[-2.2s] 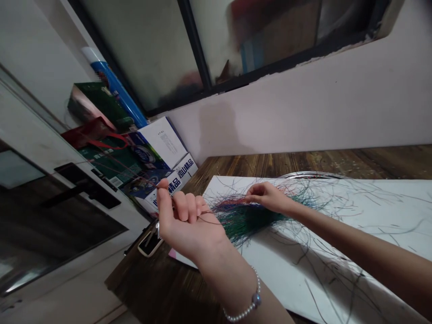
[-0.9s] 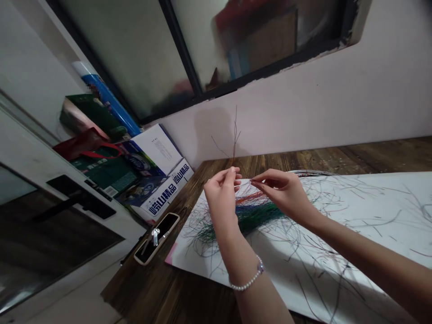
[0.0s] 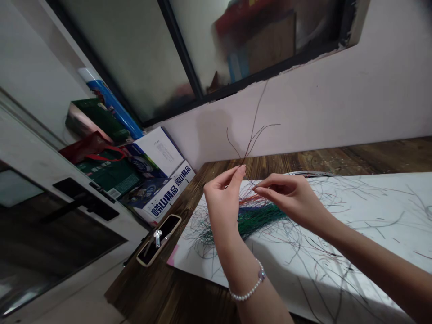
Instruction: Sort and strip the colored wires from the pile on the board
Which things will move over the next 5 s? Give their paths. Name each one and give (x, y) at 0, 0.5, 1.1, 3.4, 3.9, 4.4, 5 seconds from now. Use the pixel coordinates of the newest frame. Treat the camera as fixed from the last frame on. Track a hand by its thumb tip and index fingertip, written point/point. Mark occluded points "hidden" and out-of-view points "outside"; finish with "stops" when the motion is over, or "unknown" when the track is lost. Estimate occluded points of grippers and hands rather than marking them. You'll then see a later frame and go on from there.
small bunch of thin dark red wires: (242, 164) (242, 162) (241, 163) hidden hidden hidden (260, 146)
right hand: (256, 191)/(256, 196) (260, 190)/(257, 191) (266, 185)/(260, 188) (236, 202)/(230, 203) (235, 208)/(222, 209) (232, 191)/(230, 189) (317, 167)/(313, 156)

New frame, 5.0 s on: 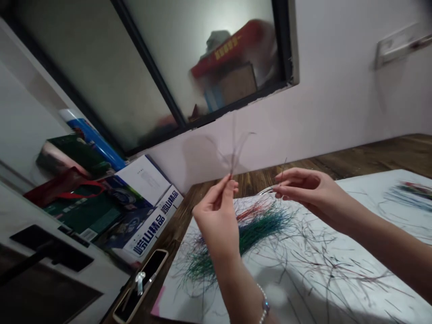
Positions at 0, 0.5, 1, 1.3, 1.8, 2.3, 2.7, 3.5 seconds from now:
small bunch of thin dark red wires: (230, 177) (326, 160) (348, 152) (364, 151) (364, 148) (393, 154) (404, 162) (420, 167)
left hand: (230, 181)/(227, 175) (325, 171)/(326, 163) (335, 166)/(330, 159) (349, 166)/(349, 159) (353, 166)/(346, 158) (378, 170)/(372, 163) (401, 177)/(401, 168) (431, 184)/(430, 189)
right hand: (278, 190)/(277, 179) (364, 176)/(371, 177) (407, 165)/(413, 171) (417, 158)/(420, 164) (429, 154)/outside outside outside outside

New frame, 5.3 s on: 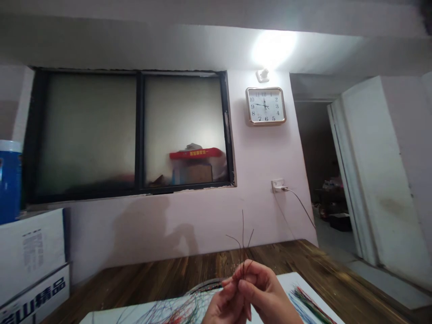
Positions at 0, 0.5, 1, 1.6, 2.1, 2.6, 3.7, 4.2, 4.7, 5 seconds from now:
small bunch of thin dark red wires: (242, 274) (245, 279) (246, 284) (244, 282) (243, 281) (244, 283) (243, 283) (241, 283) (242, 285) (244, 287)
right hand: (241, 287)/(236, 283) (237, 290)/(233, 279) (240, 281)/(247, 274) (239, 280)/(239, 282) (245, 268)/(244, 256) (261, 260)/(251, 253) (262, 264)/(256, 245) (258, 272)/(253, 250) (262, 273)/(269, 231) (266, 278)/(263, 240)

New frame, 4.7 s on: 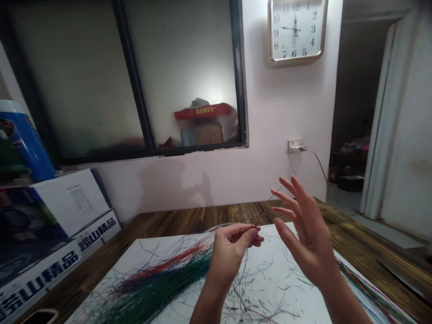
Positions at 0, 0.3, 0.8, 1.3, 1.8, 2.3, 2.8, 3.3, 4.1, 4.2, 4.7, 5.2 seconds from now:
small bunch of thin dark red wires: (255, 228) (256, 229) (254, 227) (252, 226) (257, 237) (256, 231) (255, 231) (252, 229) (253, 229) stops
left hand: (259, 228)/(261, 230) (261, 230)/(263, 232) (259, 228)/(261, 228) (259, 228)/(258, 228) (258, 239)/(261, 242) (264, 235)/(264, 237) (262, 235)/(264, 236) (260, 232)/(262, 233) (260, 232)/(262, 232) (260, 232)/(262, 233) (260, 231)/(263, 231) (260, 231)/(263, 236)
right hand: (279, 219)/(291, 181) (282, 223)/(283, 189) (270, 229)/(260, 200) (274, 218)/(265, 209) (281, 219)/(270, 215) (268, 221)/(253, 205) (276, 216)/(255, 206) (268, 228)/(251, 209) (272, 221)/(254, 208) (271, 219)/(254, 207) (261, 229)/(255, 203) (256, 230)/(252, 203)

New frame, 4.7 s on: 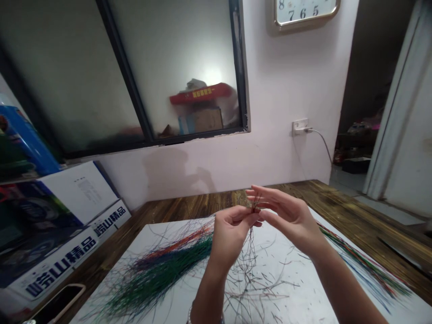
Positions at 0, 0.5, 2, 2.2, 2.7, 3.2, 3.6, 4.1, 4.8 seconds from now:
left hand: (261, 213)/(263, 214) (261, 214)/(264, 219) (264, 217)/(266, 219) (262, 214)/(265, 216) (254, 210)/(255, 206) (257, 212)/(263, 215) (262, 212)/(267, 212) (258, 213)/(265, 218) (257, 207)/(264, 227)
right hand: (262, 211)/(255, 186) (257, 213)/(252, 187) (266, 212)/(267, 210) (263, 212)/(263, 200) (255, 204)/(248, 198) (256, 205)/(249, 203) (258, 208)/(254, 205) (263, 208)/(254, 208) (274, 196)/(266, 194)

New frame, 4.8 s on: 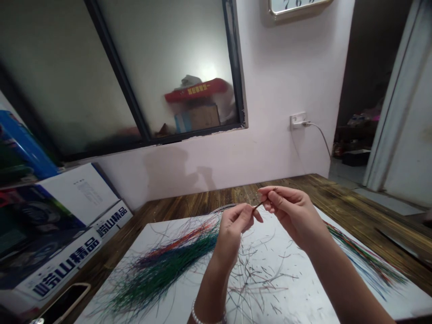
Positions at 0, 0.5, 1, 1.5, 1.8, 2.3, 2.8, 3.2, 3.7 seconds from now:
small bunch of thin dark red wires: (258, 206) (266, 212) (268, 221) (259, 217) (261, 218) (265, 218) (257, 205) (257, 206) (250, 207)
left hand: (252, 204)/(260, 223) (263, 215)/(276, 239) (270, 229)/(283, 245) (265, 225)/(268, 231) (268, 225)/(269, 232) (266, 222)/(269, 229) (255, 210)/(259, 213) (256, 212)/(261, 216) (251, 207)/(251, 218)
right hand: (269, 193)/(261, 191) (274, 192)/(267, 191) (272, 196)/(268, 198) (262, 213)/(255, 213) (263, 216)/(258, 218) (267, 212)/(266, 211) (264, 202)/(263, 190) (260, 205)/(262, 200) (255, 209)/(257, 185)

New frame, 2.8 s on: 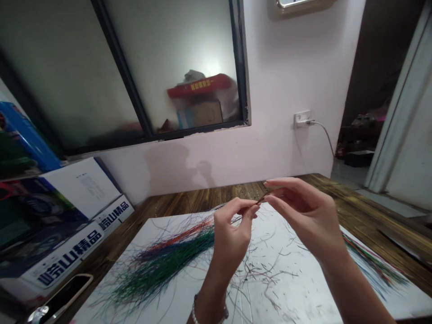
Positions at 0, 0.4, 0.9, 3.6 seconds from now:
small bunch of thin dark red wires: (260, 202) (260, 203) (253, 203) (264, 235)
red-handled scissors: (415, 254) (415, 254) (415, 254) (334, 254)
left hand: (258, 207)/(262, 210) (259, 209)/(263, 212) (254, 204)/(254, 214) (267, 235)/(260, 245)
right hand: (267, 199)/(268, 187) (263, 202)/(266, 197) (258, 206)/(261, 182) (327, 275)/(336, 287)

